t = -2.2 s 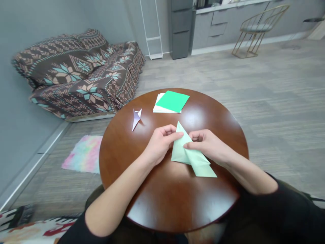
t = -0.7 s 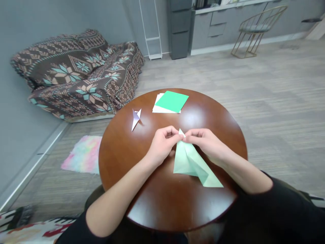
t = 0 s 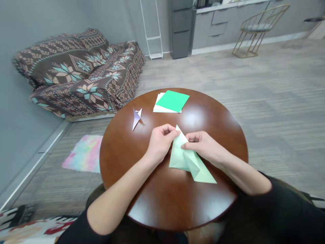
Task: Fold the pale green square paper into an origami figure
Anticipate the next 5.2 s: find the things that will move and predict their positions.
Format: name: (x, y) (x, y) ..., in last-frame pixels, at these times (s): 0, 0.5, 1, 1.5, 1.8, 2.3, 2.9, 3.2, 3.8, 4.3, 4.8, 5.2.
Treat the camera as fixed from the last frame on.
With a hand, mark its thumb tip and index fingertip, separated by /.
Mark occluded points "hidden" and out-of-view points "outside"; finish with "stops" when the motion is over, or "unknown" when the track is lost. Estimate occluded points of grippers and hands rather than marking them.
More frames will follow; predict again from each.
pale green origami paper: (187, 157) (185, 153) (182, 138) (183, 138) (184, 132) (180, 132) (183, 134) (185, 136) (180, 128) (173, 122) (177, 117) (180, 125)
left hand: (180, 132)/(177, 136) (181, 131)/(178, 135) (177, 129)/(173, 133) (178, 132)/(174, 136) (177, 127)/(173, 131) (169, 122)/(166, 121) (175, 125)/(177, 118) (179, 131)/(182, 126) (171, 122)/(172, 116) (164, 118)/(166, 114) (160, 113)/(161, 111) (171, 121)/(168, 107)
right hand: (182, 148)/(187, 150) (183, 148)/(182, 149) (190, 135)/(191, 123) (189, 141)/(188, 131) (193, 136)/(190, 133) (195, 126)/(193, 122) (191, 127)/(190, 125) (193, 127)/(192, 127) (193, 124)/(193, 110) (190, 126)/(189, 129) (192, 124)/(193, 125) (202, 123)/(195, 125)

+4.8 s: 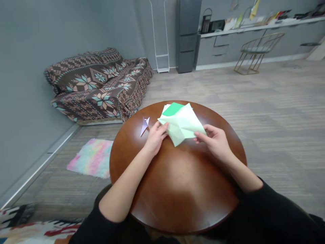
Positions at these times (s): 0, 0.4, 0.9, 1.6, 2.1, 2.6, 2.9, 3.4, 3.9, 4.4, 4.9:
pale green origami paper: (182, 126) (184, 134) (183, 130) (184, 137) (185, 138) (186, 138) (185, 142) (185, 145) (186, 147) (187, 151) (182, 137)
left hand: (167, 123)/(168, 120) (177, 130)/(174, 117) (180, 134)/(177, 118) (187, 142)/(183, 125) (184, 142)/(186, 126) (183, 140)/(184, 134) (187, 141)/(185, 139) (188, 143)/(189, 142) (190, 145)/(186, 138) (192, 154)/(187, 144) (182, 133)/(183, 133)
right hand: (195, 134)/(196, 134) (204, 133)/(197, 134) (193, 146)/(199, 118) (190, 142)/(192, 134) (191, 141)/(193, 129) (194, 137)/(193, 132) (190, 140)/(191, 140) (189, 141)/(190, 141) (187, 141)/(189, 136) (187, 140)/(191, 144) (186, 145)/(184, 143)

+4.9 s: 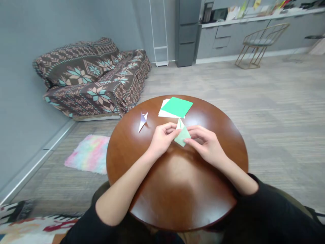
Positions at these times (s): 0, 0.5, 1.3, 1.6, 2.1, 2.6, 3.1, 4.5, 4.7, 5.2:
pale green origami paper: (182, 134) (188, 133) (195, 146) (195, 145) (194, 146) (189, 138) (189, 138) (191, 126) (185, 139) (189, 134)
left hand: (182, 129)/(183, 129) (189, 141)/(185, 128) (185, 139)/(186, 136) (188, 138)/(186, 135) (188, 137)/(185, 140) (181, 131)/(178, 135) (184, 135)/(182, 136) (188, 136)/(182, 141) (186, 133)/(183, 138) (189, 137)/(182, 139)
right hand: (186, 141)/(184, 139) (191, 134)/(196, 129) (188, 140)/(188, 144) (187, 141)/(188, 143) (186, 139)/(188, 143) (191, 133)/(194, 137) (191, 133)/(193, 134) (196, 129)/(199, 133) (189, 138)/(192, 140) (188, 136)/(188, 139)

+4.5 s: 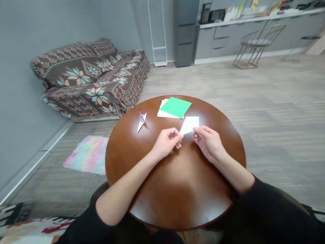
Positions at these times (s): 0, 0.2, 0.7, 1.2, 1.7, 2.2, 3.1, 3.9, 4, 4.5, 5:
pale green origami paper: (189, 125) (183, 139) (187, 134) (185, 132) (190, 133) (190, 138) (188, 131) (184, 131) (186, 130) (185, 137) (181, 133)
left hand: (186, 135)/(181, 141) (184, 133)/(181, 138) (187, 136)/(180, 139) (180, 130)/(177, 132) (191, 145)/(184, 143) (192, 147)/(183, 147) (184, 132)/(188, 134) (184, 137)/(182, 136) (184, 136)/(179, 132) (189, 143)/(189, 135) (187, 139)/(182, 137)
right hand: (194, 129)/(197, 133) (187, 137)/(190, 140) (186, 135)/(187, 139) (188, 133)/(193, 139) (186, 136)/(187, 138) (196, 126)/(197, 133) (187, 133)/(189, 139) (189, 136)/(188, 139) (188, 137)/(191, 139) (185, 137)/(190, 141) (205, 121)/(205, 128)

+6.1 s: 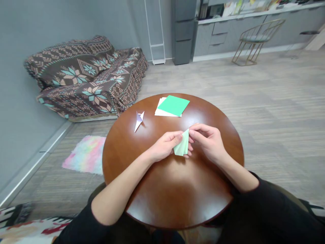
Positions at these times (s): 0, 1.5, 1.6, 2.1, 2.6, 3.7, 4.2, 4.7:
pale green origami paper: (182, 144) (182, 156) (180, 155) (182, 158) (180, 157) (180, 158) (181, 157) (182, 162)
left hand: (183, 136)/(193, 143) (187, 138)/(186, 141) (187, 138)/(185, 141) (190, 145)/(187, 146) (190, 147)/(188, 150) (190, 149)/(188, 152) (189, 143)/(186, 143) (187, 138)/(183, 140)
right hand: (190, 132)/(189, 135) (188, 136)/(190, 139) (189, 136)/(189, 138) (187, 138)/(188, 142) (187, 141)/(188, 143) (192, 128)/(197, 132) (185, 139)/(188, 142) (182, 142)/(189, 146)

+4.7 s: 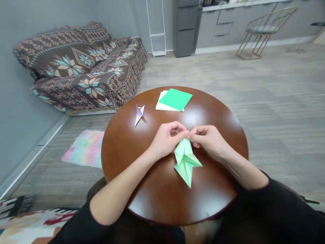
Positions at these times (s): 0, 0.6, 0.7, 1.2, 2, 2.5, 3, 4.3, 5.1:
pale green origami paper: (185, 158) (182, 151) (183, 151) (183, 140) (186, 133) (195, 132) (192, 124) (186, 129) (186, 133)
left hand: (191, 134)/(187, 136) (189, 131)/(184, 133) (189, 131)/(184, 132) (178, 121)/(176, 125) (187, 129)/(186, 131) (187, 133)/(184, 136) (184, 127)/(181, 130) (183, 129)/(185, 118) (184, 125)/(184, 126)
right hand: (186, 138)/(192, 142) (186, 140)/(189, 143) (185, 138)/(187, 141) (195, 125)/(187, 126) (186, 131)/(187, 137) (190, 129)/(192, 132) (192, 127)/(194, 122) (192, 129)/(189, 125) (193, 128)/(189, 128)

